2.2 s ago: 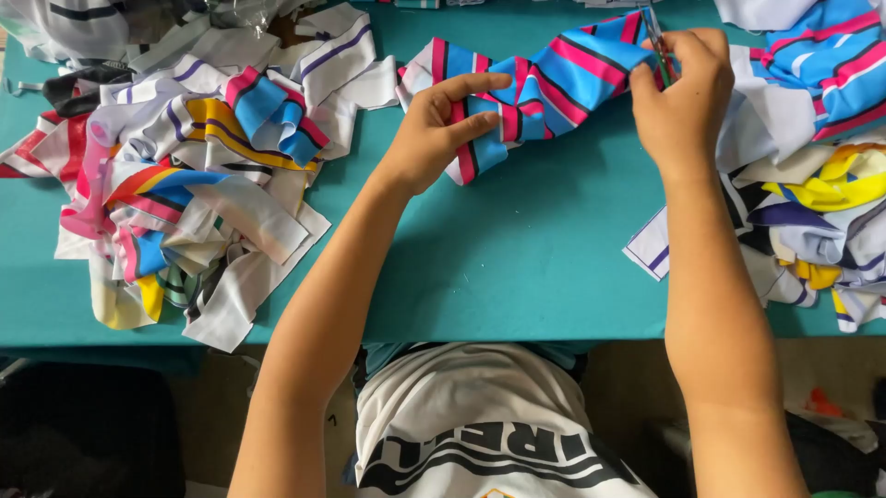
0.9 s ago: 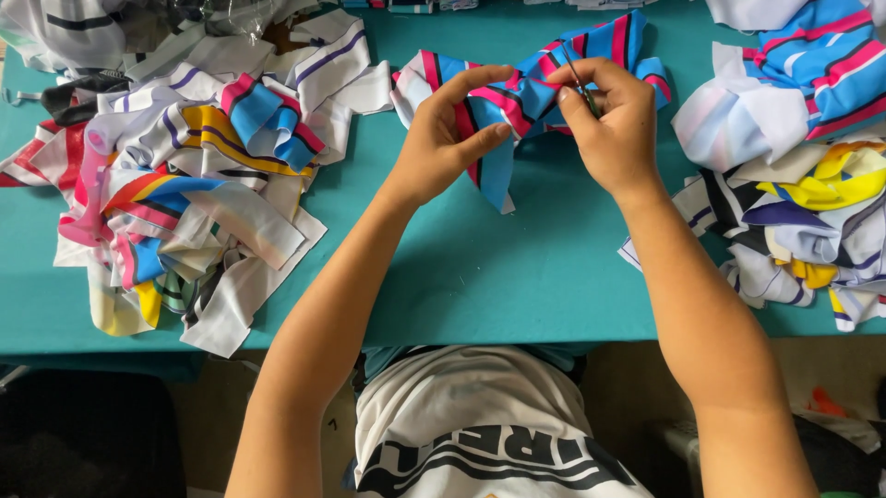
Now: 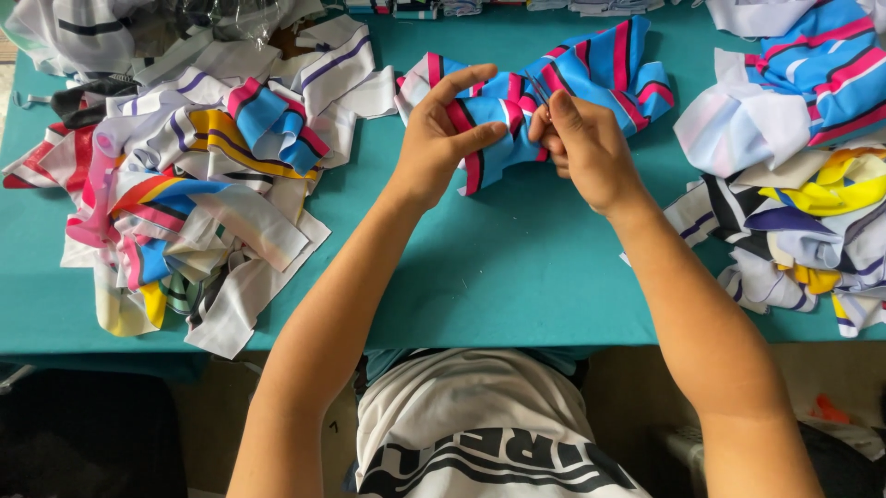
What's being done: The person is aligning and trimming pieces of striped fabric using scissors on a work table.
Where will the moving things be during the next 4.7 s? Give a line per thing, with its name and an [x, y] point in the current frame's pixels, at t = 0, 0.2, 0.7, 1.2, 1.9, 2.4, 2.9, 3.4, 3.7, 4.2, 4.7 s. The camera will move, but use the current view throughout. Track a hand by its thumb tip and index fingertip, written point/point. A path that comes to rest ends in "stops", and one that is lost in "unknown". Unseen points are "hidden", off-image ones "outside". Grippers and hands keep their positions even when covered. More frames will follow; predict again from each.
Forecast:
blue and pink striped fabric: [537, 94] [537, 92] [528, 89] [506, 79] [514, 96] [503, 105] [511, 76] [521, 117] [516, 110] [530, 72] [542, 99]
small thread-snip scissors: [541, 100] [546, 99] [557, 99] [566, 98] [619, 81] [618, 80] [677, 35] [588, 91] [625, 91] [717, 43] [638, 79]
left hand: [503, 128]/[493, 71] [479, 107]/[467, 70] [472, 94]/[472, 52] [383, 58]/[373, 20] [426, 75]/[427, 46] [396, 54]/[387, 18] [382, 48]/[374, 12] [457, 84]/[466, 58] [394, 59]/[390, 38] [372, 56]/[388, 35] [488, 117]/[489, 66]
right hand: [558, 96]/[535, 143] [551, 108]/[520, 127] [557, 101]/[538, 120] [555, 118]/[565, 102] [595, 85]/[602, 68] [559, 126]/[599, 100] [675, 44]/[659, 24] [564, 84]/[547, 86] [553, 112]/[595, 89] [668, 40]/[683, 34] [596, 77]/[600, 65]

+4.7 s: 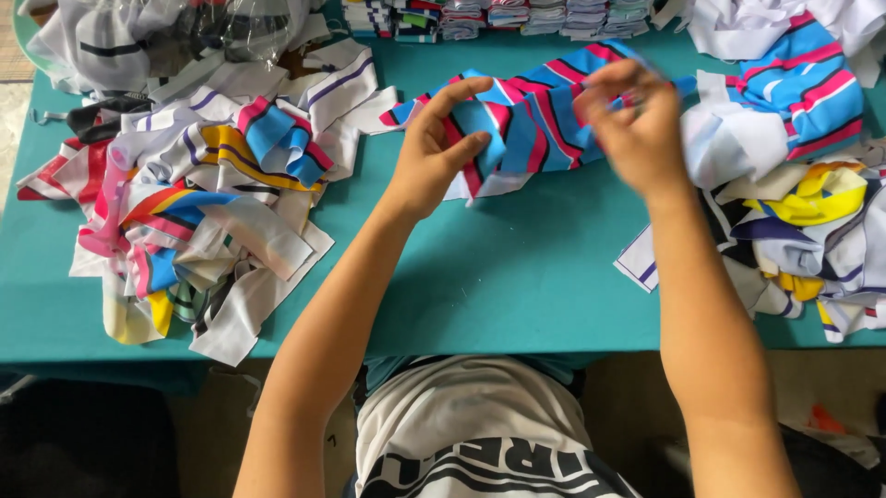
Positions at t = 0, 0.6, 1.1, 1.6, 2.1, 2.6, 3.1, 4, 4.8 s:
small thread-snip scissors: [626, 100] [566, 123] [518, 142] [521, 144] [531, 158] stops
left hand: [485, 134]/[486, 87] [485, 130]/[475, 82] [497, 147]/[494, 86] [512, 154]/[500, 87] [512, 152]/[498, 85] [514, 154]/[497, 84] [512, 152]/[494, 81] [514, 153]/[494, 81] [518, 160]/[500, 82]
right hand: [587, 97]/[590, 86] [537, 131]/[518, 150] [526, 128]/[517, 169] [523, 131]/[524, 168] [534, 143]/[531, 174] [530, 137]/[540, 169] [526, 139]/[538, 171] [528, 139]/[541, 173] [529, 137]/[549, 171]

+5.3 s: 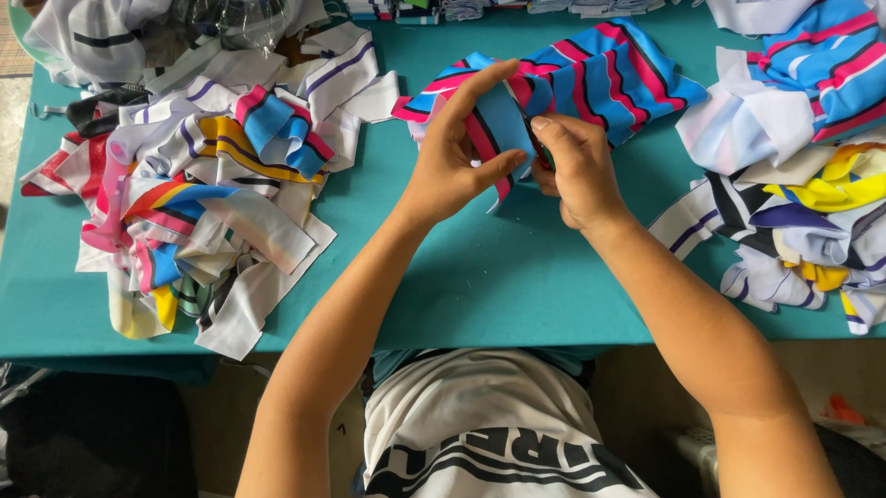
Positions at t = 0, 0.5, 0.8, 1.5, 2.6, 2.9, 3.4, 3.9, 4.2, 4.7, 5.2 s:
blue and pink striped fabric: [554, 91] [553, 92] [552, 92] [553, 92] [551, 93] [551, 93] [551, 95] [551, 94] [543, 110] [535, 113] [528, 104]
small thread-snip scissors: [537, 141] [538, 142] [537, 142] [538, 142] [542, 142] [542, 142] [540, 141] [539, 140] [604, 105] [617, 96] [666, 65]
left hand: [527, 151]/[510, 68] [531, 156]/[518, 70] [529, 157]/[518, 68] [531, 161]/[518, 66] [529, 173]/[516, 59] [530, 175]/[516, 61] [527, 178]/[518, 62] [524, 178]/[519, 63] [511, 133]/[489, 51] [426, 97]/[419, 47] [426, 69]/[411, 16]
right hand: [536, 122]/[556, 157] [536, 121]/[559, 158] [537, 122]/[558, 158] [538, 120]/[561, 157] [541, 119]/[555, 157] [540, 120]/[549, 157] [541, 120]/[546, 158] [539, 119]/[538, 154] [558, 96]/[575, 106] [583, 102]/[595, 92] [652, 51]/[648, 54]

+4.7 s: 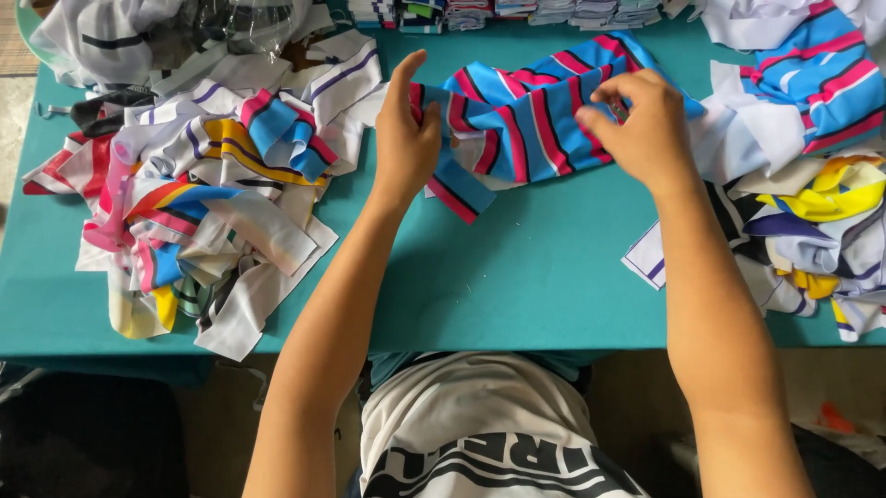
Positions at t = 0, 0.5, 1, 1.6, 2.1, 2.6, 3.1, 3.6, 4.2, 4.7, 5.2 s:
blue and pink striped fabric: [537, 122] [531, 113] [529, 109] [548, 95] [543, 92] [547, 100] stops
small thread-snip scissors: [617, 107] [666, 77] [617, 96] [546, 134] [558, 139] [521, 150] [526, 145] [524, 142] stops
left hand: [431, 104]/[425, 56] [432, 76]/[419, 26] [463, 100]/[462, 60] [489, 116]/[479, 66] [499, 123]/[478, 71] [492, 119]/[460, 51] [514, 140]/[485, 60] [515, 140]/[485, 59] stops
right hand: [584, 112]/[596, 102] [652, 64]/[648, 67] [589, 87]/[595, 88] [527, 137]/[521, 134] [536, 132]/[540, 115] [527, 135]/[497, 157] [528, 129]/[521, 161] stops

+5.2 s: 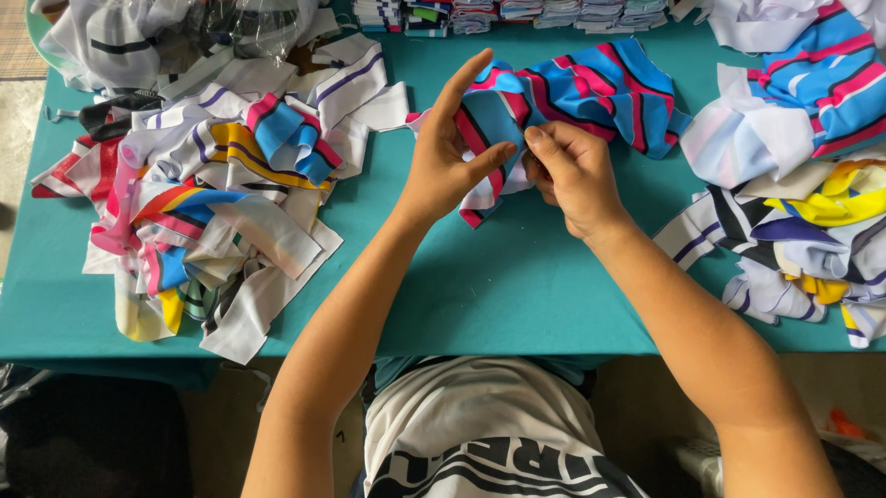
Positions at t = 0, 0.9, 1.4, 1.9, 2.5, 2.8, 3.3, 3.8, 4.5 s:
left hand: [518, 145]/[485, 56] [521, 149]/[491, 60] [523, 151]/[493, 62] [523, 152]/[492, 61] [526, 157]/[497, 61] [527, 155]/[495, 60] [528, 162]/[501, 62] [529, 164]/[503, 64] [533, 173]/[509, 66]

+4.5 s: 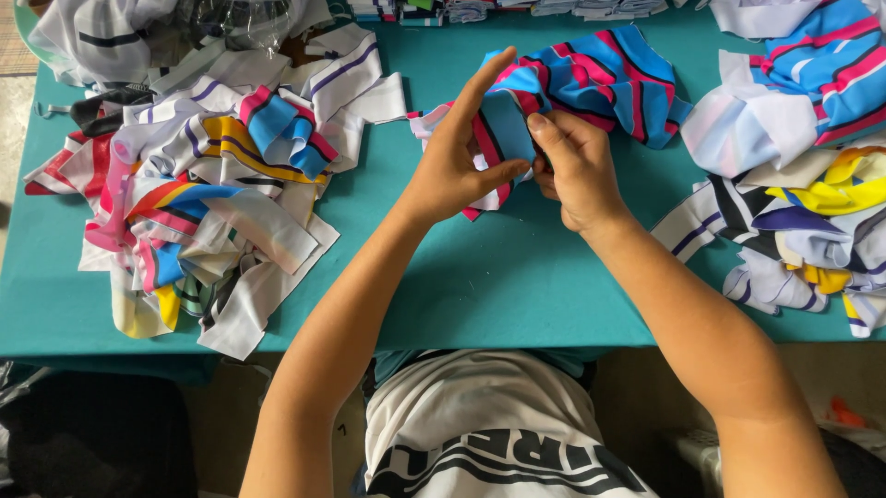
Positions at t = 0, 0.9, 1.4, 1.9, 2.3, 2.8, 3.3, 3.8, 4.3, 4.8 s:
blue and pink striped fabric: [559, 91] [560, 91] [562, 92] [544, 106] [560, 96] [544, 127] [543, 130] [552, 123] [549, 111] [554, 118]
small thread-snip scissors: [536, 144] [539, 146] [539, 147] [616, 98] [730, 64] [612, 104] [601, 104] [662, 77] [557, 132] [570, 155]
left hand: [532, 165]/[507, 55] [536, 172]/[516, 61] [534, 175]/[518, 61] [491, 104]/[507, 83] [457, 87]/[460, 43] [453, 101]/[460, 68] [464, 98]/[469, 61] [483, 108]/[482, 60] [504, 127]/[497, 71] [487, 103]/[480, 95]
right hand: [533, 118]/[542, 153] [536, 116]/[538, 150] [536, 117]/[538, 150] [590, 111]/[603, 93] [709, 62]/[698, 50] [595, 109]/[596, 111] [564, 117]/[579, 85] [638, 54]/[649, 42] [535, 135]/[528, 136] [535, 178]/[520, 168]

